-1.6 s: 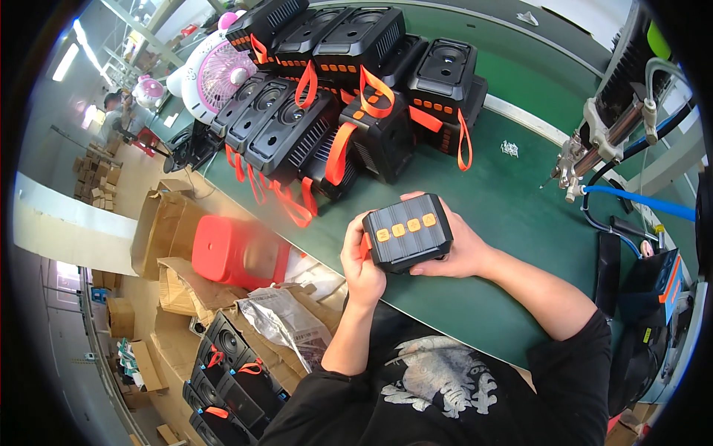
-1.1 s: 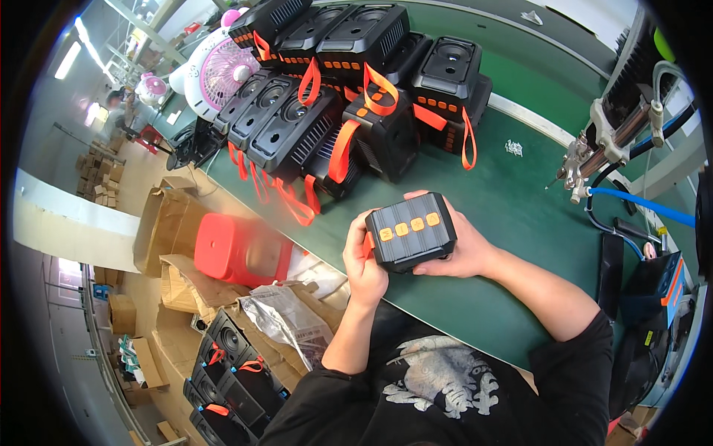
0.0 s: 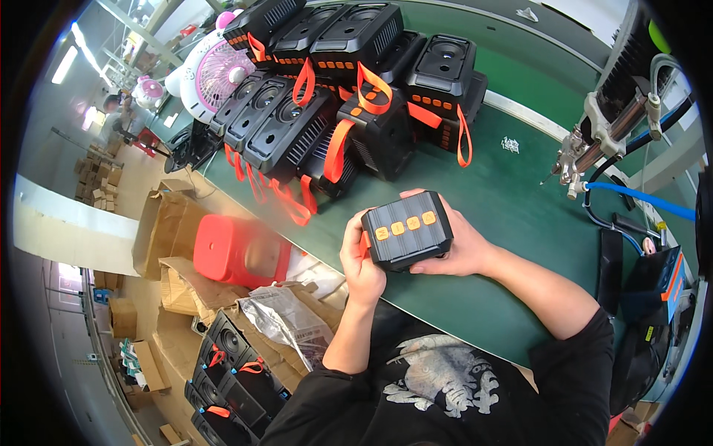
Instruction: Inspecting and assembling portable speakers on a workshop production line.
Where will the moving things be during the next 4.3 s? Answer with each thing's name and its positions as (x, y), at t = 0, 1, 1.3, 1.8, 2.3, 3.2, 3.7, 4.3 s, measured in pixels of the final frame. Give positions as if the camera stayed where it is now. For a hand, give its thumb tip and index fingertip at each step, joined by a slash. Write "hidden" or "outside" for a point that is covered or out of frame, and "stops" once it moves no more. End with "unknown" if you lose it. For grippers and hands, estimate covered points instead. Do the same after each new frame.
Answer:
black portable speaker with orange buttons and strap: (407, 230) (408, 230) (407, 229) (406, 230) (406, 230) (420, 226) (435, 213) (435, 210)
left hand: (375, 243)/(375, 214) (376, 239)/(371, 211) (378, 243)/(375, 214) (375, 243)/(374, 213) (376, 240)/(373, 213) (382, 246)/(386, 211) (390, 241)/(393, 204) (392, 234)/(394, 203)
right hand: (411, 273)/(409, 192) (412, 274)/(405, 196) (411, 274)/(407, 193) (412, 275)/(407, 197) (411, 273)/(408, 193) (415, 270)/(410, 195) (433, 255)/(428, 206) (441, 249)/(437, 213)

